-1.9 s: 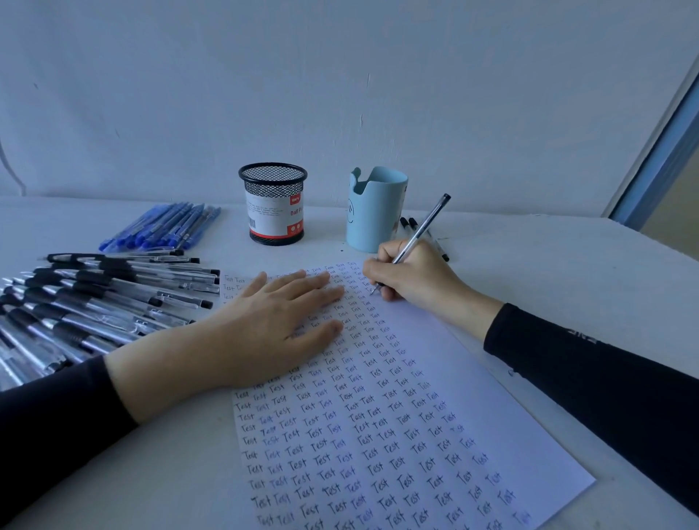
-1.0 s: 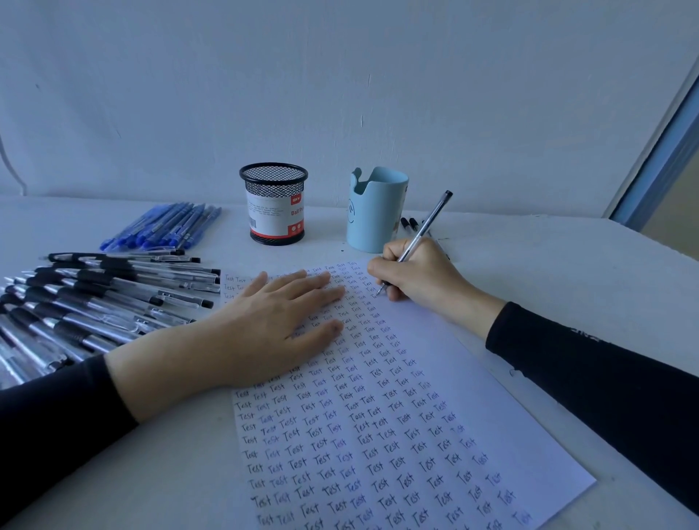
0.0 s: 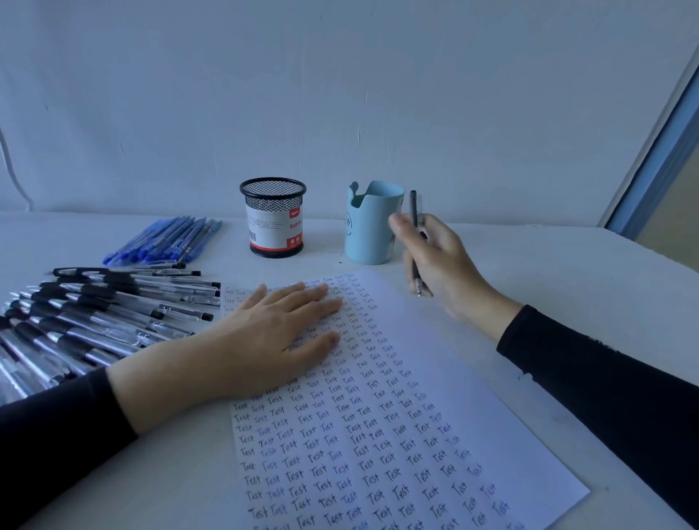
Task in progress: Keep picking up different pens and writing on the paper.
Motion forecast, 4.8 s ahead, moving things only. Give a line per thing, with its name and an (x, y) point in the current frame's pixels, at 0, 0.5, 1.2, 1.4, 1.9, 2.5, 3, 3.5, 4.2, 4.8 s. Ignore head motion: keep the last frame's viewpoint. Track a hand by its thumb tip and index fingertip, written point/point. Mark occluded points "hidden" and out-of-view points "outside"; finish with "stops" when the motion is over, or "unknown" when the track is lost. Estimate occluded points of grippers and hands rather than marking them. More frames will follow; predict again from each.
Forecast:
black retractable pen: (415, 243) (430, 227) (440, 211) (477, 207) (447, 255) (442, 251) (438, 248) (442, 253) stops
black retractable pen: hidden hidden hidden hidden hidden hidden hidden hidden (254, 264) (325, 286)
left hand: (340, 336)/(350, 294) (340, 334)/(349, 292) (337, 336)/(349, 293) (338, 335)/(349, 292) (339, 335)/(349, 292) (339, 335)/(350, 292) (339, 335)/(351, 292) (281, 273)/(292, 248) (286, 275)/(293, 269) (284, 277)/(294, 265)
right hand: (397, 216)/(394, 233) (430, 201)/(403, 219) (451, 190)/(442, 198) (477, 201)/(482, 201) (452, 240)/(463, 269) (422, 257)/(394, 237) (427, 268)/(418, 267) (385, 288)/(376, 296) (389, 288)/(375, 292) (354, 296)/(356, 289)

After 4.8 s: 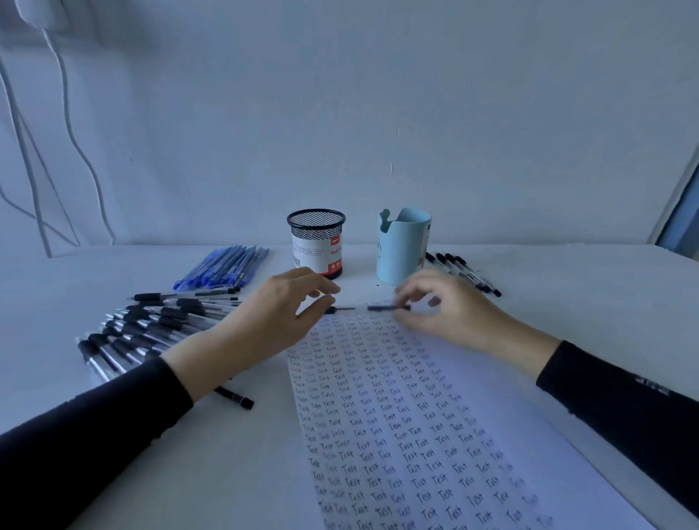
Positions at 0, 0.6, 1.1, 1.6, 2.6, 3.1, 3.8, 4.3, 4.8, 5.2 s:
black retractable pen: (366, 308) (480, 289) (463, 274) (466, 278) (458, 274) (460, 272) (466, 264) (503, 245) (520, 245) (484, 276)
left hand: (329, 300)/(337, 289) (374, 356)/(382, 324) (373, 354)/(384, 322) (372, 354)/(383, 322) (373, 355)/(383, 321) (373, 354)/(384, 321) stops
right hand: (393, 317)/(395, 311) (481, 227)/(447, 251) (439, 272)/(409, 275) (411, 285)/(423, 313) (415, 307)/(442, 324) (417, 305)/(443, 323) (437, 251)/(441, 275) (502, 215)/(482, 214) (520, 242)/(518, 241) (496, 271)/(479, 270)

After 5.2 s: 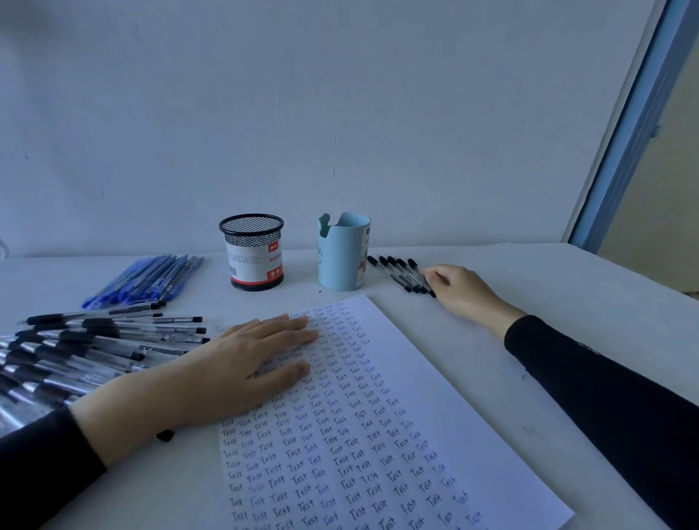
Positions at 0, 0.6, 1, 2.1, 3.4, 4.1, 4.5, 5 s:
black retractable pen: hidden hidden hidden (307, 313) (394, 288) (396, 289) (381, 283) (379, 285)
sheet of paper with writing: (362, 420) (362, 420) (362, 420) (362, 420) (362, 420) (327, 430) (329, 421) (329, 421)
left hand: (306, 369)/(328, 331) (299, 350)/(316, 323) (187, 317)/(199, 317) (267, 312)/(280, 295) (300, 364)/(317, 325) (307, 361)/(319, 322) (304, 353)/(320, 320) (305, 354)/(319, 322)
right hand: (433, 273)/(418, 272) (351, 328)/(341, 319) (352, 331)/(340, 322) (337, 306)/(337, 306) (357, 284)/(353, 292) (351, 292)/(345, 298) (340, 308)/(356, 324) (339, 312)/(360, 326)

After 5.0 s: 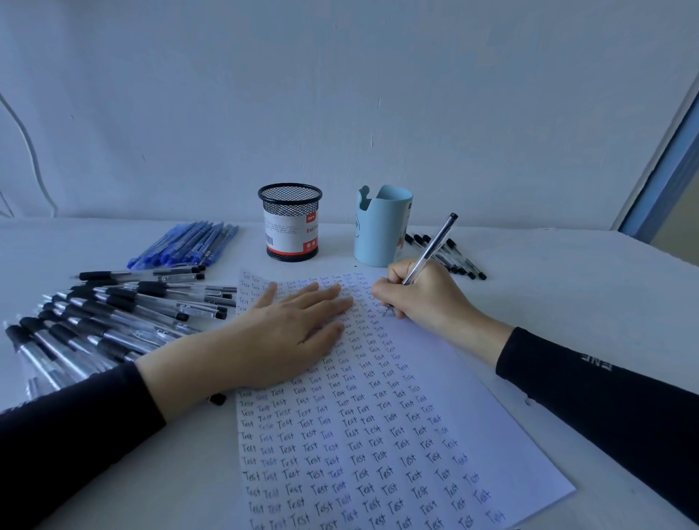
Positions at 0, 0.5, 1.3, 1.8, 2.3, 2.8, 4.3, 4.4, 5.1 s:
black retractable pen: (423, 261) (423, 259) (425, 258) (436, 245) (447, 222) (462, 247) (469, 258) stops
left hand: (345, 325)/(358, 295) (344, 325)/(358, 293) (344, 326)/(358, 294) (345, 325)/(359, 293) (346, 326)/(359, 293) (344, 327)/(360, 294) (200, 279)/(202, 278) (200, 277)/(203, 277) (338, 302)/(347, 256)
right hand: (378, 286)/(401, 302) (379, 288)/(397, 305) (383, 287)/(403, 304) (431, 222)/(407, 223) (453, 202)/(437, 196) (459, 245)/(466, 248) (391, 312)/(381, 291) (392, 310)/(382, 291) (372, 290)/(362, 286)

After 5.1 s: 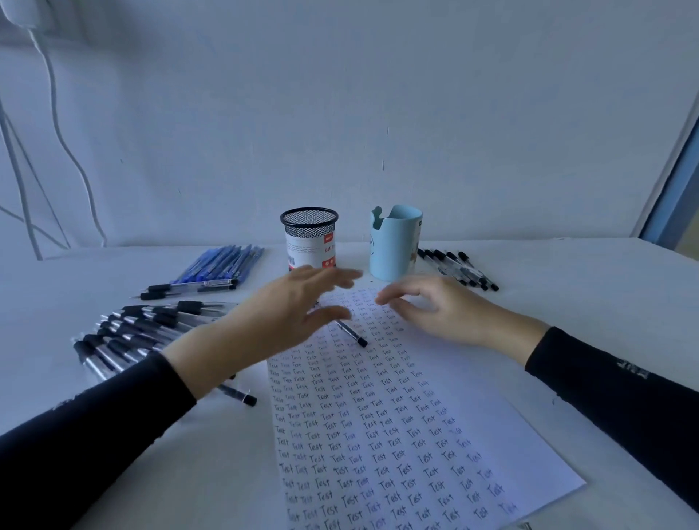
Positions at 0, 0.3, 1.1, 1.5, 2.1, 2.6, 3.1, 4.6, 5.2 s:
black retractable pen: (341, 325) (338, 315) (471, 292) (431, 271) (443, 278) (438, 279) (439, 278) (438, 267) (475, 249)
left hand: (354, 315)/(363, 273) (325, 292)/(324, 272) (363, 351)/(379, 318) stops
right hand: (387, 304)/(377, 301) (359, 339)/(364, 327) (450, 219)/(430, 244) (422, 260)/(391, 274) (391, 295)/(407, 322) (392, 306)/(413, 328) (395, 306)/(418, 327) (437, 234)/(417, 238) (478, 252)/(487, 250)

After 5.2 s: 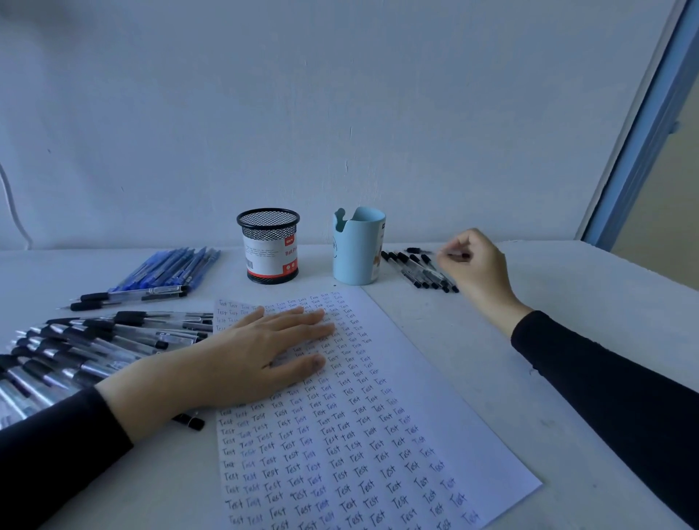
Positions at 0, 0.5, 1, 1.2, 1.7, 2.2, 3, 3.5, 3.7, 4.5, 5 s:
black retractable pen: (437, 252) (430, 273) (437, 273) (437, 273) (437, 273) (437, 273) hidden hidden hidden hidden hidden
black retractable pen: (131, 294) (131, 294) (131, 294) (131, 294) (156, 275) (269, 315) (387, 276) (404, 273) (405, 272) (396, 272) (393, 300)
sheet of paper with writing: (349, 407) (349, 407) (349, 407) (349, 407) (349, 407) (349, 407) (349, 407) (367, 410) (368, 409) (355, 399) (355, 400)
left hand: (321, 360)/(340, 323) (322, 359)/(341, 324) (323, 361)/(341, 323) (285, 294)/(295, 282) (184, 278)/(189, 274) (297, 317)/(311, 289) (328, 369)/(333, 331) (332, 352)/(334, 307) (324, 343)/(326, 303) (309, 345)/(313, 305) (309, 346)/(314, 305)
right hand: (440, 255)/(448, 253) (413, 267)/(412, 277) (371, 302)/(363, 308) (372, 306)/(360, 305) (372, 308)/(359, 305) (354, 307)/(349, 302) (412, 234)/(409, 238) (398, 236)/(387, 231) (415, 217)/(375, 246) (383, 250)/(351, 283) (368, 283)/(371, 253)

